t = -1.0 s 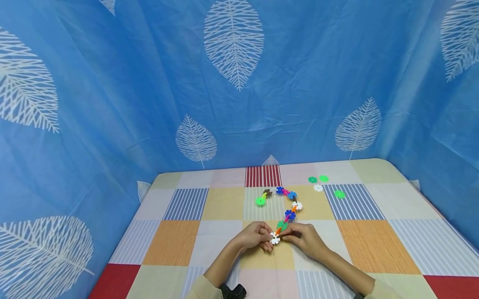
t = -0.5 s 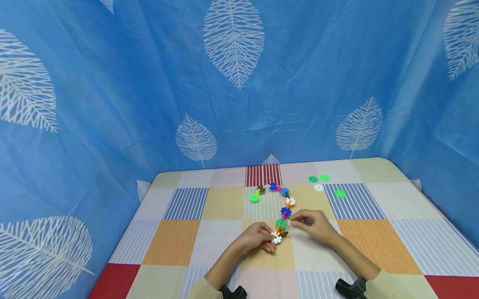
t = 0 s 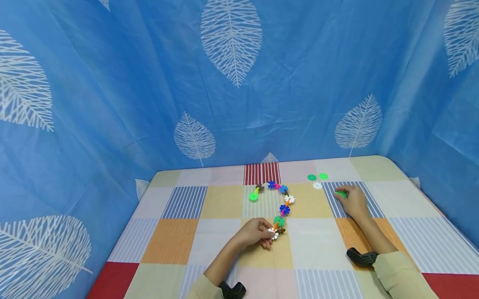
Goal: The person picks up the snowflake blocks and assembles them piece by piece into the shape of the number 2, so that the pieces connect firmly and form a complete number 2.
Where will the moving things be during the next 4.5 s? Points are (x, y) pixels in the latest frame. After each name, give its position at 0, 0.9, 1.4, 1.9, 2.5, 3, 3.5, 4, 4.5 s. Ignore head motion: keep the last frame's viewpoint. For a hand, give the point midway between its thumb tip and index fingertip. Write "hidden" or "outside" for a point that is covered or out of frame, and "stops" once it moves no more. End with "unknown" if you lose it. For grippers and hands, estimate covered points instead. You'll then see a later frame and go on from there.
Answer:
light green snowflake block: (341, 194) (287, 228) (285, 229) (284, 228) stops
white snowflake block: (317, 185) (317, 185) (317, 185) (317, 184) (303, 210) (294, 224) (292, 224) (291, 227) hidden
left hand: (276, 234) (273, 230) (273, 232) (273, 231) (278, 226) (280, 229) (280, 229) (280, 229) (295, 226)
right hand: (339, 193) (289, 226) (287, 226) (319, 185) (306, 210) (297, 225) (295, 227) (303, 205) (324, 176)

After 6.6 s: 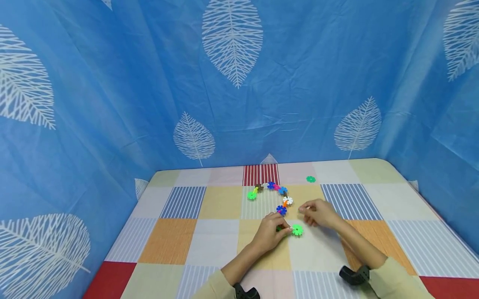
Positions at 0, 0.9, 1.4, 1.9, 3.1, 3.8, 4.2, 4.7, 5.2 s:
dark green snowflake block: (311, 179) (306, 206) (308, 228) stops
left hand: (292, 232) (292, 231) (293, 232) (293, 232) (256, 195) (256, 204) stops
right hand: (305, 203) (309, 207) (312, 228) (309, 231) (301, 235) stops

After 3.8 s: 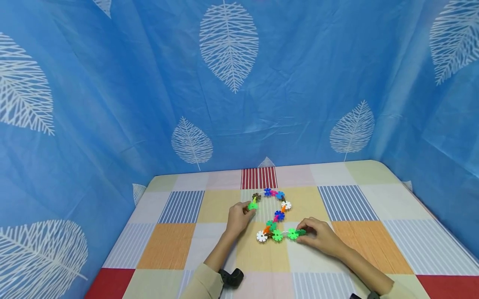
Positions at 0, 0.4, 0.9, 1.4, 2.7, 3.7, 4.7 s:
multicolored snowflake block chain: (279, 216) (280, 217) (280, 217) (280, 217) (289, 222) (290, 220) hidden
light green snowflake block: (278, 236) (281, 237) (281, 237) (281, 237) (311, 237) (308, 236) hidden
white snowflake block: (285, 234) (289, 235) (289, 235) (288, 235) hidden (311, 229) hidden
light green snowflake block: (293, 234) (296, 235) (295, 234) (297, 234) hidden (314, 223) hidden
left hand: (255, 206) (253, 207) (252, 207) (252, 207) (268, 204) (251, 219) unknown
right hand: (298, 237) (298, 236) (299, 234) (299, 235) (293, 214) (307, 210) unknown

